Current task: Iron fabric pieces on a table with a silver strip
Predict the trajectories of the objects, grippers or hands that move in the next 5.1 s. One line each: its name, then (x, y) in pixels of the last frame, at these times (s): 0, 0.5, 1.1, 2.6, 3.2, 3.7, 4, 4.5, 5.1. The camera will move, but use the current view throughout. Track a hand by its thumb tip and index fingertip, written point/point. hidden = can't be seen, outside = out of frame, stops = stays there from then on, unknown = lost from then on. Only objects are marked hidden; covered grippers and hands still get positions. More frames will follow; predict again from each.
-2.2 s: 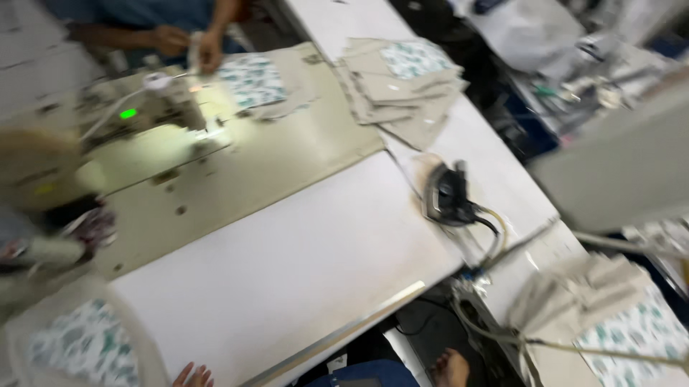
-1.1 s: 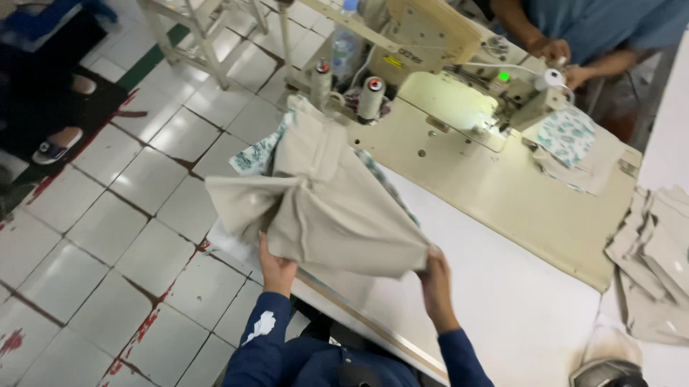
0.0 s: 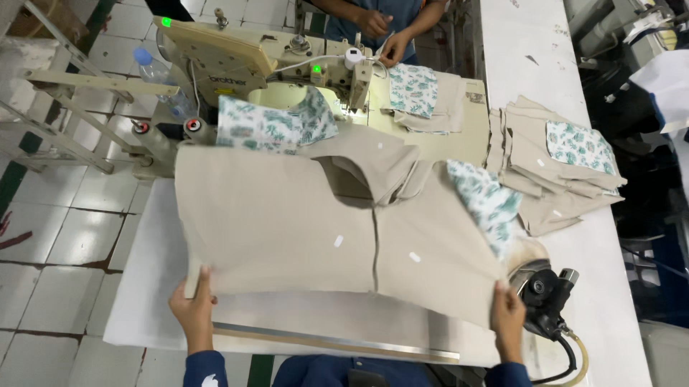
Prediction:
beige shorts piece with floral pockets: (350, 210) (352, 246) stops
long silver metal strip: (336, 344) (329, 342) (385, 309) (348, 306) (347, 305) (357, 305) (364, 305) stops
black and silver steam iron: (541, 296) (541, 296) (541, 296) (533, 301) (500, 357) (452, 345) (410, 336) (411, 337) (384, 325)
left hand: (205, 265)/(188, 273) (266, 316)/(258, 310) (372, 302)/(363, 294) (432, 325)/(437, 328) (432, 324)/(437, 328) (386, 314)/(381, 310) (362, 315)/(360, 308) (362, 311)/(359, 309) (352, 302)/(347, 298)
right hand: (500, 283)/(491, 287) (387, 351)/(395, 327) (454, 322)/(449, 317) (556, 272)/(578, 286) (480, 361)/(494, 357) (430, 350)/(437, 343) (390, 340)/(398, 332) (387, 335)/(402, 337) (357, 330)/(374, 328)

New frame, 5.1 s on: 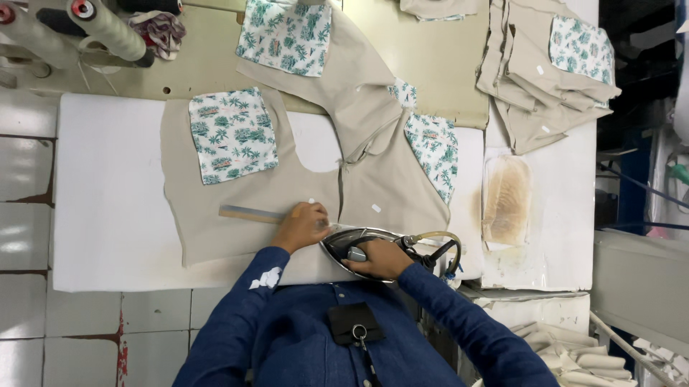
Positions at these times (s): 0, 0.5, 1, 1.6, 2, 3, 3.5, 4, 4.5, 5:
long silver metal strip: (344, 228) (346, 227) (351, 225) (349, 227) (335, 226) (338, 225) (338, 225) (338, 225) (342, 225) (333, 257)
black and silver steam iron: (366, 253) (346, 251) (317, 254) (271, 257) (258, 254) (227, 255) (199, 260) (297, 253) (480, 265) (507, 212)
left hand: (331, 230)/(326, 226) (298, 240)/(290, 237) (272, 241)/(264, 242) (232, 251)/(225, 251) (194, 254)/(189, 256) (147, 313)/(146, 310) (130, 338)/(129, 333) (223, 223)/(224, 212) (318, 226)/(314, 227) (306, 262)/(307, 252)
right hand: (339, 261)/(356, 257) (325, 265)/(341, 259) (297, 273)/(315, 263) (243, 268)/(265, 258) (232, 268)/(256, 258) (197, 279)/(224, 261) (163, 290)/(192, 272) (265, 261)/(290, 246) (501, 234)/(489, 255) (511, 168)/(541, 165)

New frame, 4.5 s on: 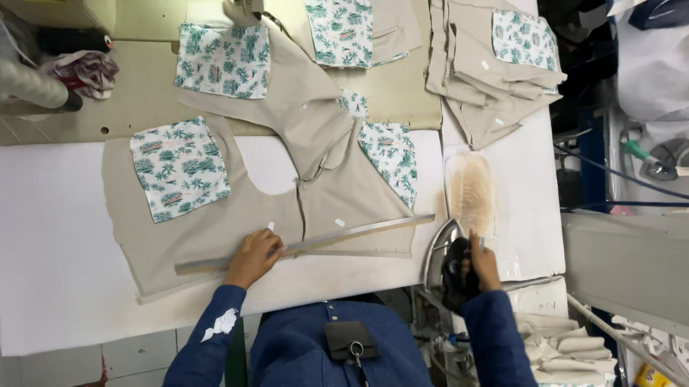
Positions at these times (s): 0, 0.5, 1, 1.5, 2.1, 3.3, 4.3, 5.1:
beige shorts piece with floral pockets: (289, 191) (289, 191) (263, 165) (236, 181) (330, 209) (279, 173) (277, 213) (277, 211)
long silver metal strip: (307, 246) (296, 283) (255, 273) (255, 273) (255, 273) (255, 273) (255, 273) (270, 271)
black and silver steam iron: (452, 267) (472, 210) stops
left hand: (284, 250)/(281, 251) (275, 289)/(277, 277) (183, 147)/(155, 118) (168, 208)/(171, 198) (343, 160)/(336, 145) (173, 233)/(132, 230) (135, 279)/(122, 282) (264, 263)/(250, 254)
right hand: (470, 232)/(463, 253) (470, 166)/(497, 160) (240, 119)/(214, 88) (242, 188)/(236, 176) (340, 283)/(336, 282) (378, 203)/(394, 190) (415, 229)/(430, 224) (342, 251)/(340, 245)

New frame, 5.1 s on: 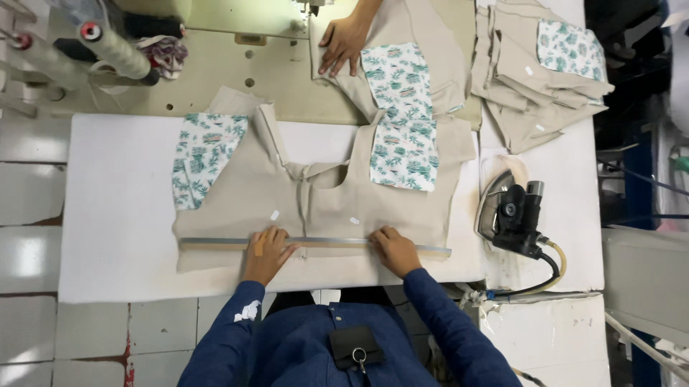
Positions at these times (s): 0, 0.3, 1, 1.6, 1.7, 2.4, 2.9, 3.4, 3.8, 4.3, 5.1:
long silver metal strip: (314, 244) (325, 239) (319, 238) (332, 241) (330, 242) (333, 242) (337, 247) (334, 247) (328, 249) (279, 248) (280, 251)
black and silver steam iron: (510, 215) (510, 215) (510, 215) (505, 248) (496, 268) (413, 269) (378, 268) (349, 267) (329, 263) (330, 265) (313, 265)
left hand: (298, 248)/(285, 239) (322, 246)/(322, 236) (420, 254)/(426, 255) (422, 255)/(425, 256) (421, 256)/(423, 257) (348, 253)/(341, 249) (309, 259)/(302, 256) (307, 250)/(303, 249) (283, 250)/(281, 247) (258, 275)/(260, 250) (269, 254)/(263, 258)
right hand: (374, 245)/(373, 239) (437, 254)/(439, 247) (440, 256)/(437, 248) (502, 222)/(504, 237) (479, 257)/(489, 267) (392, 284)/(404, 277) (359, 282)/(372, 276) (329, 284)/(343, 275) (309, 283)/(326, 275) (310, 281)/(328, 276) (291, 281)/(306, 272)

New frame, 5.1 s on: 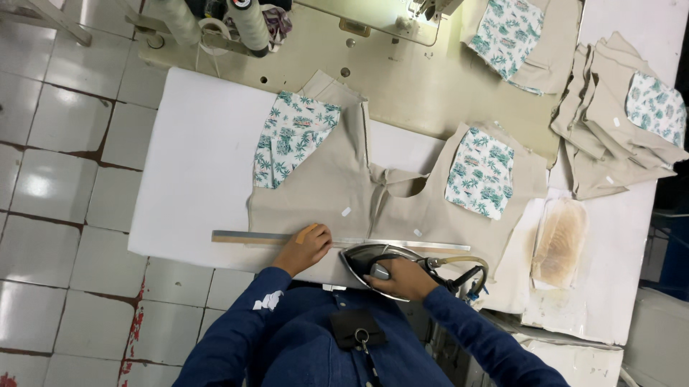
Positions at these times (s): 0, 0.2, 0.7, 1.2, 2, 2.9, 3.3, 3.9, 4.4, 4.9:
black and silver steam iron: (389, 269) (401, 271) (407, 270) (393, 267) (380, 268) (383, 269) (358, 269) (322, 264) (296, 260) (262, 250)
left hand: (332, 244)/(325, 246) (349, 249)/(342, 247) (364, 248)/(358, 248) (330, 249)/(326, 245) (332, 240)/(325, 242) (334, 242)/(326, 243) (311, 244)/(302, 243) (287, 238)/(276, 240) (258, 236)/(247, 239) (236, 227)/(236, 229)
right hand: (363, 280)/(372, 272) (384, 286)/(394, 283) (376, 281)/(390, 278) (365, 281)/(380, 276) (359, 284)/(374, 279) (356, 272)/(367, 265) (332, 277)/(347, 270) (300, 272)/(320, 267) (278, 273)/(299, 266) (240, 262)/(264, 255)

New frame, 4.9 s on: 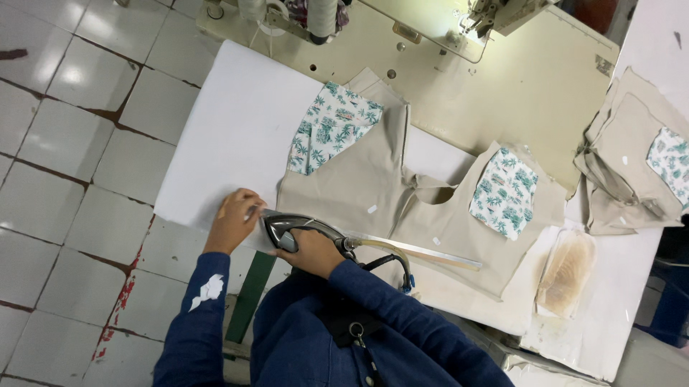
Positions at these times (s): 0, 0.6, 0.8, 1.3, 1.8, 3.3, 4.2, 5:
beige shorts piece with floral pockets: (413, 206) (413, 206) (413, 206) (413, 206) (413, 206) (421, 210) (393, 215) (401, 213)
long silver metal strip: (361, 239) (369, 241) (369, 241) (400, 233) (376, 276) stops
black and silver steam iron: (305, 235) (312, 239) (385, 271) (553, 308) (574, 301) stops
left hand: (262, 212)/(261, 213) (235, 209)/(233, 205) (353, 220)/(358, 216) (414, 260)/(418, 238) (391, 243)/(393, 230) (359, 113)/(353, 98) (387, 278)/(391, 284) (372, 245)/(366, 247)
right hand: (269, 246)/(290, 242) (271, 245)/(294, 255) (351, 270)/(366, 272) (565, 284)/(557, 299) (557, 222)/(566, 211) (563, 254)/(548, 251) (406, 308)/(433, 276) (588, 283)/(589, 297)

